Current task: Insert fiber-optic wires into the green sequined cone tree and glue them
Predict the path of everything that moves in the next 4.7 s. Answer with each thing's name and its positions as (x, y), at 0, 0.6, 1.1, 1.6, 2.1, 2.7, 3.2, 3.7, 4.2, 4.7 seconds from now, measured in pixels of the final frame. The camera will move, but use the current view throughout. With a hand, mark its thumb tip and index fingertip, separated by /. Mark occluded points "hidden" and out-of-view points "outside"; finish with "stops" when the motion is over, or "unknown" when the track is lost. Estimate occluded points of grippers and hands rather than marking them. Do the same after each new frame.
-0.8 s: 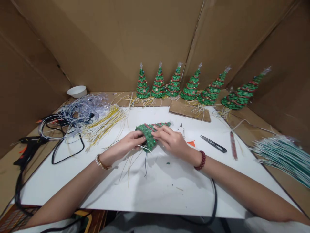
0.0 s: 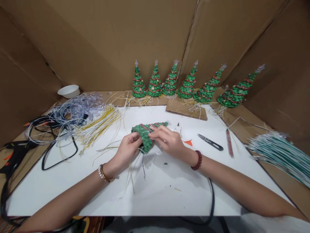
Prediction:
left hand: (152, 138)/(148, 141) (150, 138)/(148, 137) (150, 139)/(146, 137) (149, 141)/(145, 141) (148, 139)/(142, 141) (143, 141)/(140, 140) (146, 139)/(143, 143) (146, 140)/(146, 142) stops

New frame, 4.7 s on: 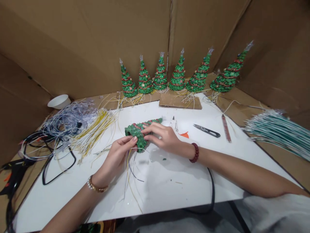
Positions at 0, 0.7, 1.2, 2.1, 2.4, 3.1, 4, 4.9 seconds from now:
green sequined cone tree: (141, 133) (141, 133) (141, 133) (140, 139) (140, 138) (138, 138) (138, 138) (138, 132)
yellow and white wire strand: hidden hidden hidden (85, 136) (97, 121) (120, 126) (127, 128) (133, 124)
left hand: (140, 139)/(139, 142) (140, 138)/(138, 143) (136, 138)/(138, 136) (106, 128)/(107, 130) (98, 122)/(99, 123) (123, 126)/(127, 128) (124, 132)/(124, 140) (131, 130)/(131, 137)
right hand: (146, 137)/(141, 134) (146, 137)/(139, 137) (147, 130)/(143, 128) (149, 138)/(149, 138) (152, 132)/(153, 132) (125, 123)/(121, 126) (143, 122)/(142, 129) (140, 122)/(141, 125)

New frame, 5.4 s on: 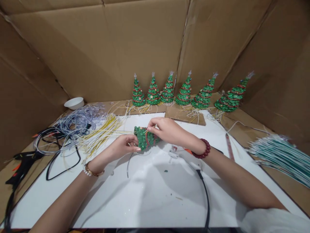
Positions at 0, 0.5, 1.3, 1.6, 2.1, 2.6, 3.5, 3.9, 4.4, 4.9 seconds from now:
left hand: (142, 150)/(139, 148) (143, 150)/(141, 149) (141, 140)/(145, 138) (145, 143)/(148, 142) (145, 141)/(148, 139) (144, 139)/(147, 137) (145, 141)/(146, 141) (145, 142)/(145, 142) (147, 141)/(150, 140) (147, 140)/(150, 140)
right hand: (149, 128)/(149, 132) (149, 131)/(152, 136) (149, 135)/(148, 137) (150, 139)/(145, 138) (155, 138)/(157, 144) (157, 135)/(161, 140) (150, 138)/(157, 140) (147, 139)/(151, 141) (150, 137)/(152, 140) (150, 138)/(151, 141)

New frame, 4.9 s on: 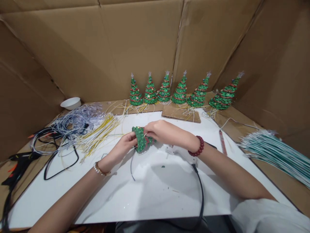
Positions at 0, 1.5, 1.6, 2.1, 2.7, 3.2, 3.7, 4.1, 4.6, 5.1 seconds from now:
white hot glue gun: (173, 150) (173, 150) (173, 150) (173, 150) (176, 147) (184, 140) (166, 151) stops
yellow and white wire strand: (145, 135) (123, 174) (123, 174) (122, 174) hidden hidden hidden hidden (120, 171) (120, 169)
left hand: (144, 137)/(148, 138) (147, 138)/(148, 138) (147, 138)/(149, 138) (147, 140)/(148, 142) (145, 142)/(146, 142) (144, 141)/(141, 143) (144, 141)/(144, 141) (144, 142)/(144, 141) (144, 142)/(143, 140) (143, 143)/(140, 139)
right hand: (147, 135)/(148, 138) (141, 131)/(145, 133) (141, 131)/(146, 133) (143, 134)/(146, 136) (182, 157)/(189, 149) (186, 145)/(184, 141) (171, 152)/(166, 154) (170, 153)/(168, 155) (169, 153)/(168, 157) (170, 152)/(170, 157)

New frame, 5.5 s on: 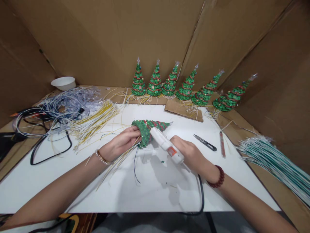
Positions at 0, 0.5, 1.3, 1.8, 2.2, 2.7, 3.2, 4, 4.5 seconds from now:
white hot glue gun: (168, 146) (180, 144) (177, 152) stops
left hand: (145, 136)/(143, 131) (140, 133)/(140, 130) (145, 136)/(145, 132) (145, 135)/(146, 133) (145, 130)/(149, 129) (145, 133)/(145, 131) (144, 137)/(142, 132) (145, 135)/(143, 131) (143, 133)/(136, 137)
right hand: (173, 148)/(172, 153) (190, 149)/(187, 143) (146, 124)/(146, 126) (149, 124)/(147, 126) (147, 123)/(146, 126) (147, 123)/(146, 126) (146, 123)/(144, 127) (151, 123)/(143, 126) (149, 127)/(144, 128)

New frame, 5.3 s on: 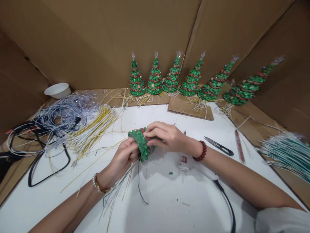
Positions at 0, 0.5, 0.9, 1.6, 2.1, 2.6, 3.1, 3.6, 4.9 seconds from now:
green sequined cone tree: (145, 142) (145, 142) (144, 142) (144, 144) (151, 150) (148, 156) (146, 154) stops
yellow and white wire strand: (121, 181) (120, 176) (118, 182) (114, 183) (102, 182) (93, 198) (102, 205) hidden hidden
left hand: (143, 145)/(134, 149) (139, 140)/(139, 141) (140, 141)/(143, 141) (140, 142)/(143, 141) (150, 160)/(148, 161) (144, 171)/(149, 159) (140, 176)/(142, 170) (78, 132)/(82, 127) (73, 112)/(77, 117)
right hand: (149, 145)/(147, 140) (149, 144)/(146, 139) (148, 145)/(145, 142) (147, 147)/(143, 139) (161, 166)/(154, 158) (160, 163)/(153, 150) (158, 161)/(150, 147) (158, 157)/(150, 148) (172, 143)/(165, 136)

